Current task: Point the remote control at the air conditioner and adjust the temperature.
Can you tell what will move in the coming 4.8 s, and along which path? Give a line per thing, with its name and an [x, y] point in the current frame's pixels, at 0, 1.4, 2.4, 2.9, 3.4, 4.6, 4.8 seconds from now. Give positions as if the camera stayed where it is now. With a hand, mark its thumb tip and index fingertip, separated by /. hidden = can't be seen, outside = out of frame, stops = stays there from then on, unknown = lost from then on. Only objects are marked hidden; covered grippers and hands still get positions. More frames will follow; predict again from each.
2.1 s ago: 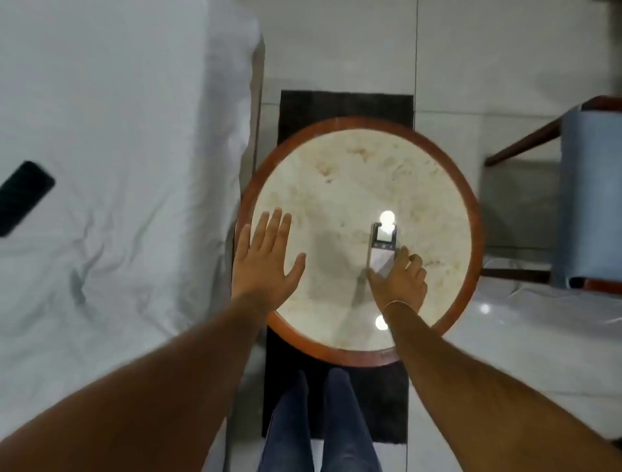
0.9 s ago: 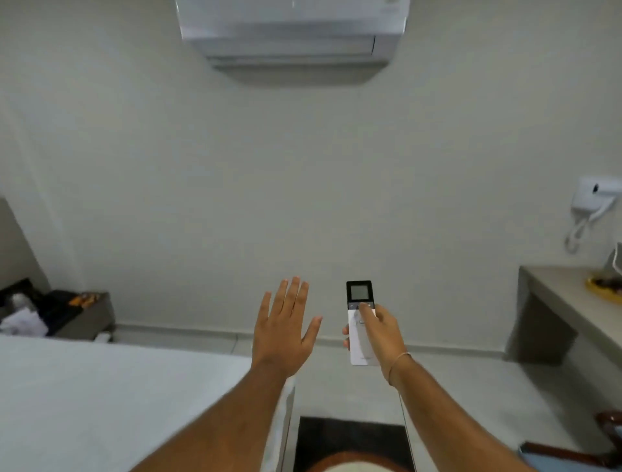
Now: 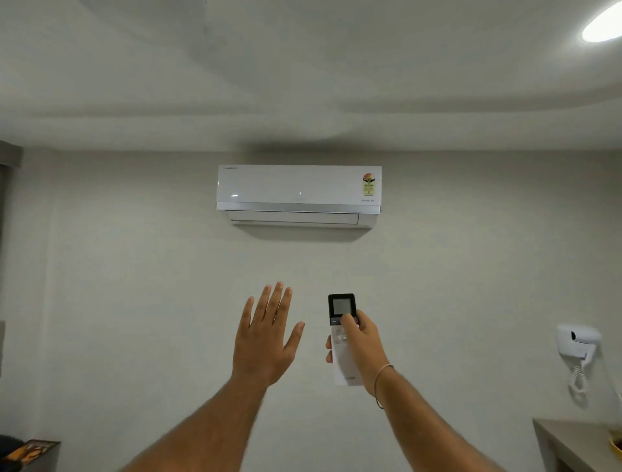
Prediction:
white air conditioner remote control: [346, 339] [349, 327] stops
left hand: [297, 322]/[285, 289] [300, 311]/[287, 277] [303, 313]/[291, 278] [301, 312]/[290, 276] [297, 317]/[287, 281] [297, 308]/[286, 272] [298, 307]/[287, 271]
right hand: [344, 321]/[336, 325] [346, 309]/[338, 312] [350, 315]/[343, 309] [348, 312]/[348, 302] [347, 315]/[339, 313] stops

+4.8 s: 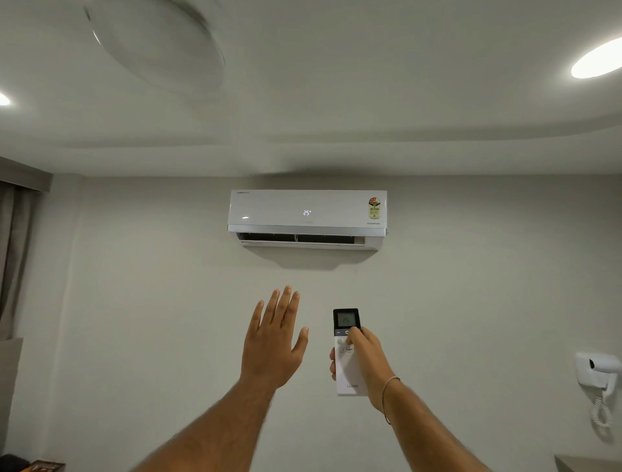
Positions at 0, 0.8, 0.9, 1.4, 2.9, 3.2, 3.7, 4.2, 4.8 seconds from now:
right hand: [347, 339]/[339, 339] [345, 339]/[338, 340] [343, 338]/[337, 339] [343, 337]/[337, 336] [344, 331]/[339, 333] [344, 332]/[339, 334] [345, 334]/[339, 334] [343, 332]/[338, 333] [345, 324]/[338, 331]

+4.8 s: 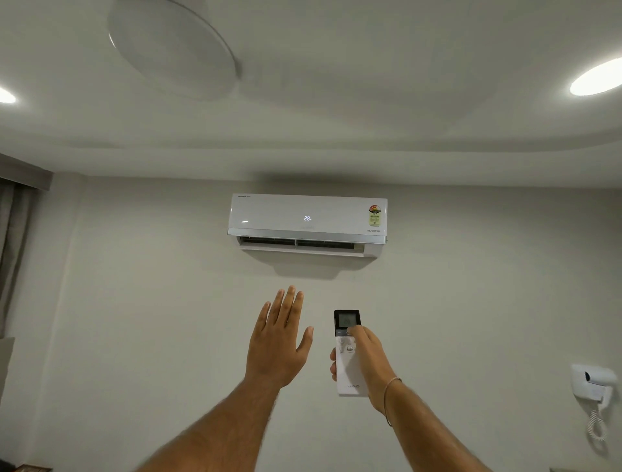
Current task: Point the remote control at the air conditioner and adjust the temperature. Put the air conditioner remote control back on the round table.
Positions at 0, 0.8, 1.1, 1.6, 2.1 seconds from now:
white air conditioner remote control: [350, 352] [354, 362] outside outside outside
left hand: [307, 328]/[296, 294] [311, 351]/[299, 316] [311, 461]/[300, 421] outside outside
right hand: [348, 330]/[341, 337] [337, 358]/[352, 339] outside/[349, 466] outside outside

